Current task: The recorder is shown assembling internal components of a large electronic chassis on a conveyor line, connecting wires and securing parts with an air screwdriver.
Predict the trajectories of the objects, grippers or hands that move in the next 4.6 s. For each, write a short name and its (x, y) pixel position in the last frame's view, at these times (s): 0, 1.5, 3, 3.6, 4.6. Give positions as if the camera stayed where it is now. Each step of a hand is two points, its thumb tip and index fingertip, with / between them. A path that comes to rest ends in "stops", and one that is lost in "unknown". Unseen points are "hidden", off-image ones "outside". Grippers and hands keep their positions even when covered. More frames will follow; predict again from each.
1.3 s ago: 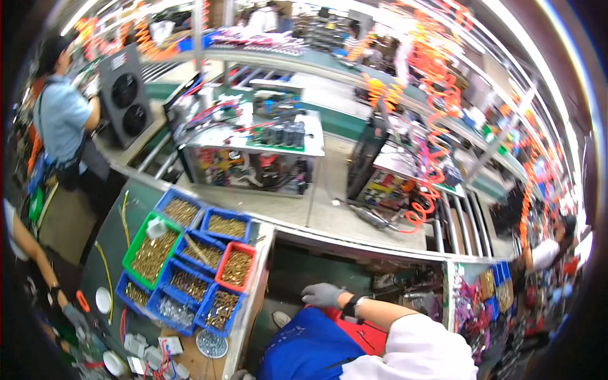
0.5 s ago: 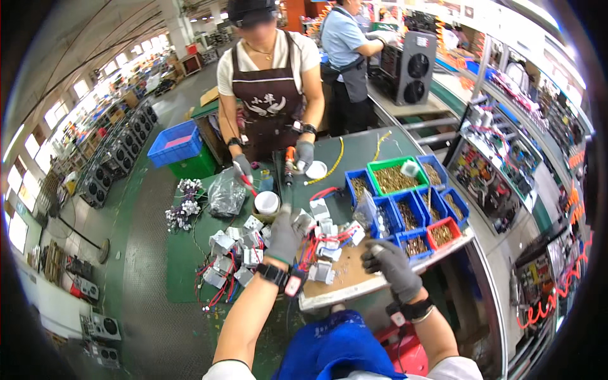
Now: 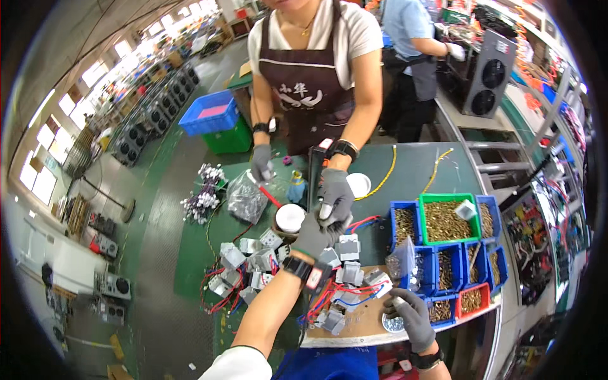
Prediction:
left hand: (325, 206)/(335, 204) (115, 303)/(121, 305) (141, 114)/(143, 115) (171, 67)/(173, 69) (237, 26)/(236, 28)
right hand: (398, 301)/(391, 295) (161, 188)/(160, 186) (139, 116)/(140, 115) (171, 67)/(173, 67) (236, 26)/(237, 27)

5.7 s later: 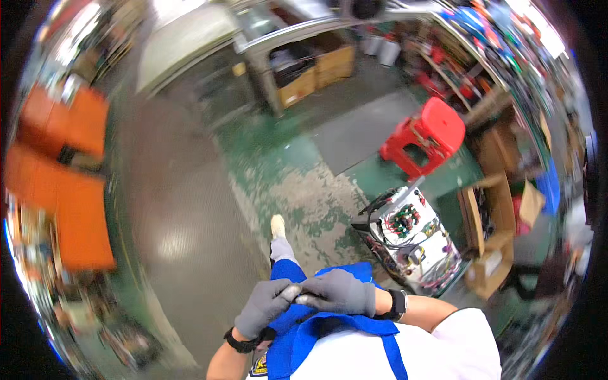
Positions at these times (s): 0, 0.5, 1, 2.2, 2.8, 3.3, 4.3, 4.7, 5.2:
gray open chassis with twin fans and wiring: (366, 8) (366, 8) (366, 8) (366, 8) (366, 8) (366, 8) outside outside outside
left hand: (301, 291)/(298, 298) (314, 145)/(316, 149) (393, 133)/(391, 138) (403, 194)/(402, 197) (408, 112)/(406, 118) (354, 15)/(352, 15) outside outside (384, 11)/(385, 14)
right hand: (305, 303)/(301, 293) (375, 193)/(373, 192) (425, 183)/(424, 186) (421, 196)/(414, 200) (431, 179)/(432, 184) (426, 63)/(424, 67) outside outside outside

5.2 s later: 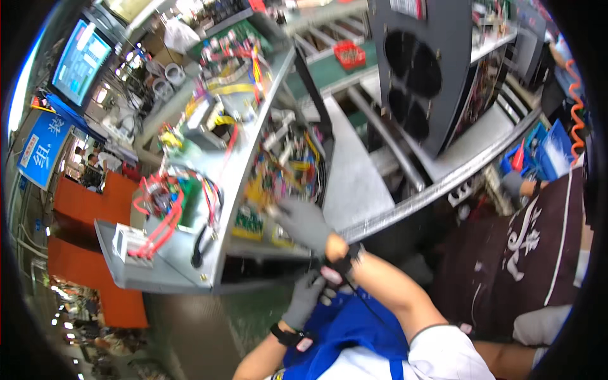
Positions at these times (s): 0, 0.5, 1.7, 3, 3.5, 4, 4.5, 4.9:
small brass standoff: (270, 206) (342, 212) hidden hidden hidden hidden hidden hidden
left hand: (321, 282)/(327, 281) (302, 225)/(301, 218) (267, 206)/(275, 208) (272, 203)/(278, 205) (282, 201)/(278, 200) (279, 206)/(276, 206) (277, 210)/(273, 201) (278, 224)/(274, 214)
right hand: (278, 218)/(285, 219) (342, 214)/(342, 213) (287, 202)/(294, 196) (288, 196)/(269, 190) (289, 194)/(277, 189) (290, 198)/(279, 191) (291, 199)/(278, 195) (286, 195)/(279, 189)

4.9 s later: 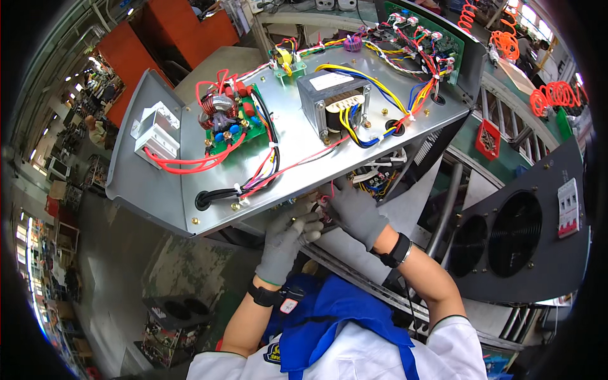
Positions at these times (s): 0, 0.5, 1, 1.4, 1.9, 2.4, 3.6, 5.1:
small brass standoff: hidden hidden hidden hidden hidden (301, 194) (305, 178) hidden
left hand: (302, 221)/(308, 208) (313, 232)/(315, 222) (313, 248)/(316, 239) (325, 261)/(328, 259) (301, 306)/(306, 307) (250, 297)/(255, 296) (244, 283)/(247, 284) (261, 308)/(266, 309)
right hand: (333, 204)/(333, 193) (330, 206)/(329, 190) (327, 208)/(325, 188) (354, 240)/(361, 223) (309, 305)/(317, 302) (305, 213)/(309, 195) (281, 183)/(305, 177) (282, 346)/(271, 345)

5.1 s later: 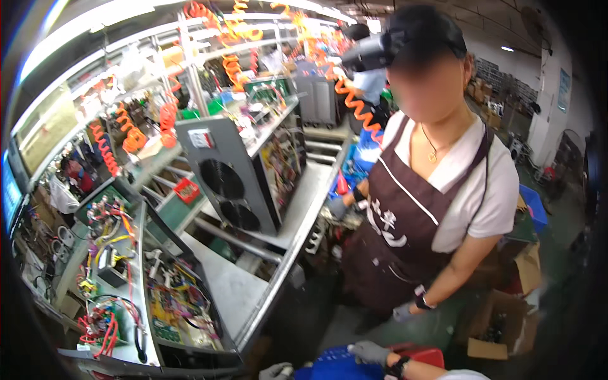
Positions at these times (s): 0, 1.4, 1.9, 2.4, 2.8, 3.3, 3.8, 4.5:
left hand: (290, 371)/(293, 367) (272, 368)/(270, 363) (273, 320)/(272, 318) (321, 352)/(321, 356) (304, 356)/(305, 360) (324, 347)/(325, 346) (324, 335)/(325, 333) (214, 114)/(215, 108)
right hand: (346, 350)/(353, 359) (192, 316)/(181, 313) (290, 286)/(285, 299) (387, 354)/(392, 348) (381, 364)/(385, 360) (372, 367)/(374, 370) outside/(389, 379) (245, 122)/(238, 121)

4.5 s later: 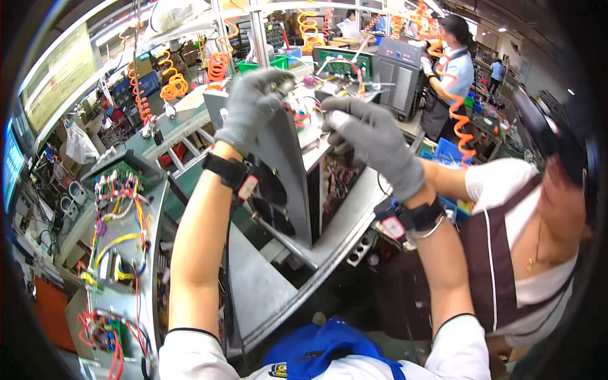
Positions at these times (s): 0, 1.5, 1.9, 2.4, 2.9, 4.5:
red-handled brush: hidden hidden (287, 38) (287, 38) (287, 38) (339, 19)
left hand: (286, 86)/(289, 78) (259, 102)/(262, 86) (214, 115)/(222, 125) (219, 126)/(220, 142) (221, 129)/(207, 136) (289, 108)/(280, 105)
right hand: (340, 119)/(326, 111) (384, 221)/(386, 230) (350, 51)/(350, 54) (351, 43)/(351, 47) (308, 50)/(301, 43) (353, 17)/(335, 23)

